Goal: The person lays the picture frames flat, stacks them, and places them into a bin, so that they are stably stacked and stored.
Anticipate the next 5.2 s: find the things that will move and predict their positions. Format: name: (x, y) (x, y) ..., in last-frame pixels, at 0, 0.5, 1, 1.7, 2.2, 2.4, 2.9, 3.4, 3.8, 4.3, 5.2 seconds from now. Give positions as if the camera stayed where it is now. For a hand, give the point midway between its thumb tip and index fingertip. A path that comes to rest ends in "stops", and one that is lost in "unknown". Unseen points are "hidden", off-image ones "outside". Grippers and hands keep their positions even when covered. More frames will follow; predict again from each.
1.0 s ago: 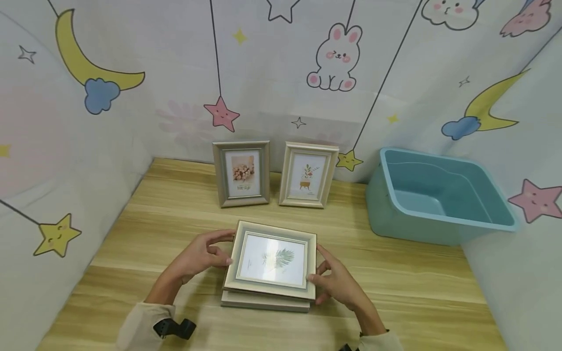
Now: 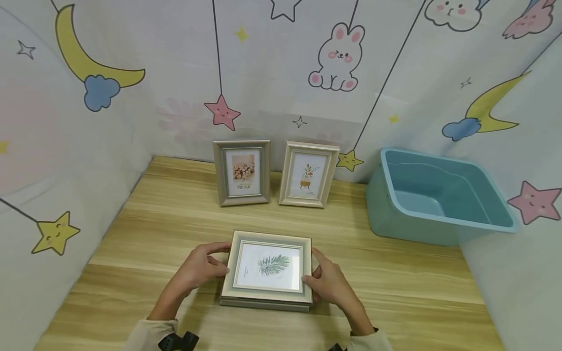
gray picture frame with pink flower print: (243, 173) (243, 173) (243, 173) (241, 172) (236, 174) (234, 176) (241, 174) (247, 170) (250, 166) (251, 170) (258, 184)
left hand: (227, 257) (213, 225) (209, 183) (218, 188) (213, 190) (209, 189) (201, 185) (198, 187) (203, 181) (203, 180) (208, 178)
right hand: (301, 260) (313, 230) (268, 166) (256, 146) (251, 149) (251, 151) (266, 159) (279, 163) (283, 165) (287, 173) (296, 180)

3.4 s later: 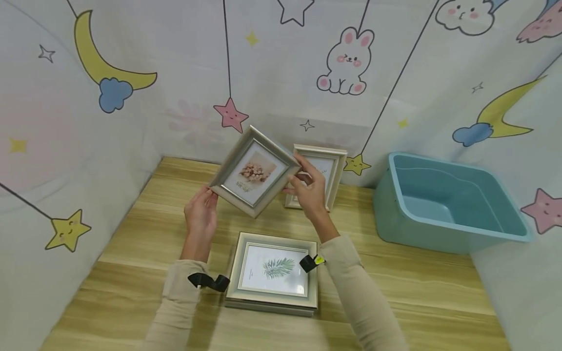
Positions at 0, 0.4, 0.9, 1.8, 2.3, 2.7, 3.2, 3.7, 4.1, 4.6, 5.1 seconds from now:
gray picture frame with pink flower print: (255, 172) (257, 168) (258, 172) (265, 186) (273, 191) (280, 195) (288, 205) (290, 223) (294, 225) (288, 218) (285, 211)
left hand: (206, 188) (211, 182) (211, 181) (216, 179) (224, 183) (235, 185) (247, 181) (246, 195) (264, 228) (259, 215) (252, 200)
right hand: (286, 166) (290, 167) (294, 175) (302, 183) (299, 189) (305, 195) (312, 211) (316, 221) (323, 220) (327, 213) (328, 212)

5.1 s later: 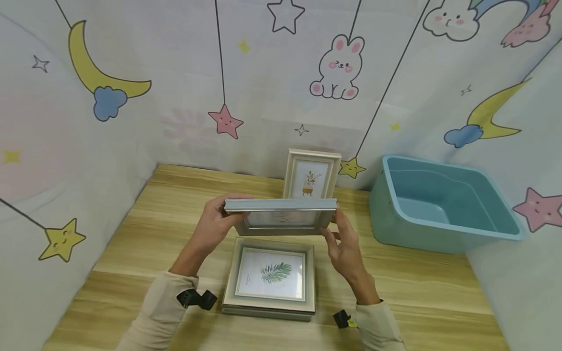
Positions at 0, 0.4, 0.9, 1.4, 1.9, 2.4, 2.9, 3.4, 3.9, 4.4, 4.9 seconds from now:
gray picture frame with pink flower print: (281, 215) (278, 217) (281, 223) (279, 244) (274, 261) (273, 268) stops
left hand: (247, 204) (236, 193) (235, 194) (234, 228) (230, 246) (232, 251) (231, 248) (236, 199) (274, 179) (288, 180) (284, 174)
right hand: (323, 215) (317, 219) (319, 222) (316, 239) (308, 253) (307, 257) (307, 258) (332, 210) (333, 165) (326, 161) (329, 160)

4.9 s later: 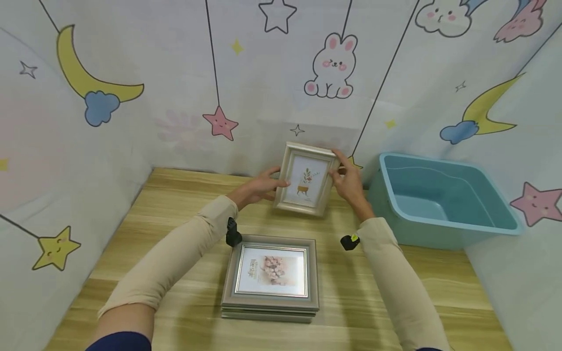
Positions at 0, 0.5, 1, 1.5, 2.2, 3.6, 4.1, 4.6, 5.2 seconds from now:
cream picture frame with deer print: (306, 179) (303, 172) (300, 164) (288, 168) (275, 177) (285, 202) (301, 221) (304, 234) (304, 237)
left hand: (280, 175) (263, 177) (253, 175) (247, 172) (231, 175) (244, 197) (266, 198) (258, 201) (265, 221)
right hand: (326, 160) (328, 159) (326, 163) (319, 174) (314, 191) (310, 203) (323, 224) (322, 230) (333, 227)

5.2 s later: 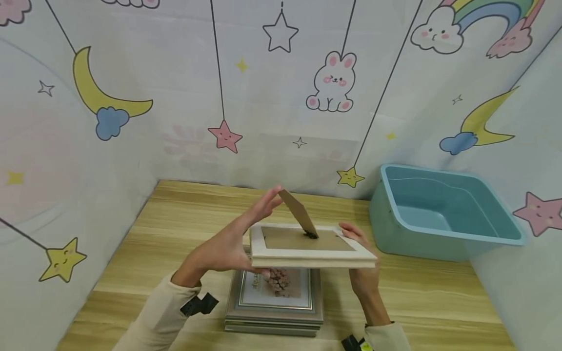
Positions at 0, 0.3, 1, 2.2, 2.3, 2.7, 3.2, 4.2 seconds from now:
cream picture frame with deer print: (308, 245) (311, 242) (309, 238) (292, 232) (293, 235) (289, 254) (281, 267) (277, 274)
left hand: (270, 230) (262, 227) (254, 228) (243, 206) (246, 208) (242, 237) (235, 247) (233, 260)
right hand: (336, 236) (339, 236) (341, 233) (333, 237) (334, 238) (330, 253) (318, 261) (312, 266)

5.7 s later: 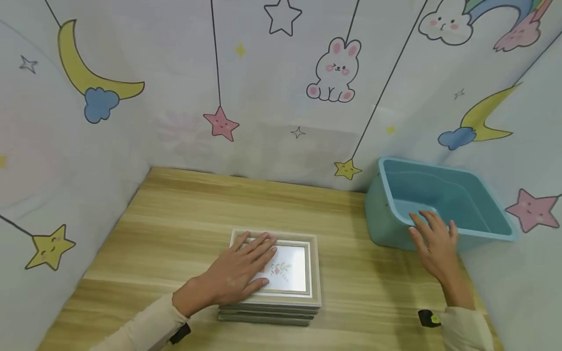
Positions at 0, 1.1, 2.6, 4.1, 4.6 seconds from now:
blue plastic bin: (436, 206) (376, 200) (312, 193) (278, 190) (278, 190)
right hand: (402, 219) (341, 202) (358, 194) (344, 229) (307, 261)

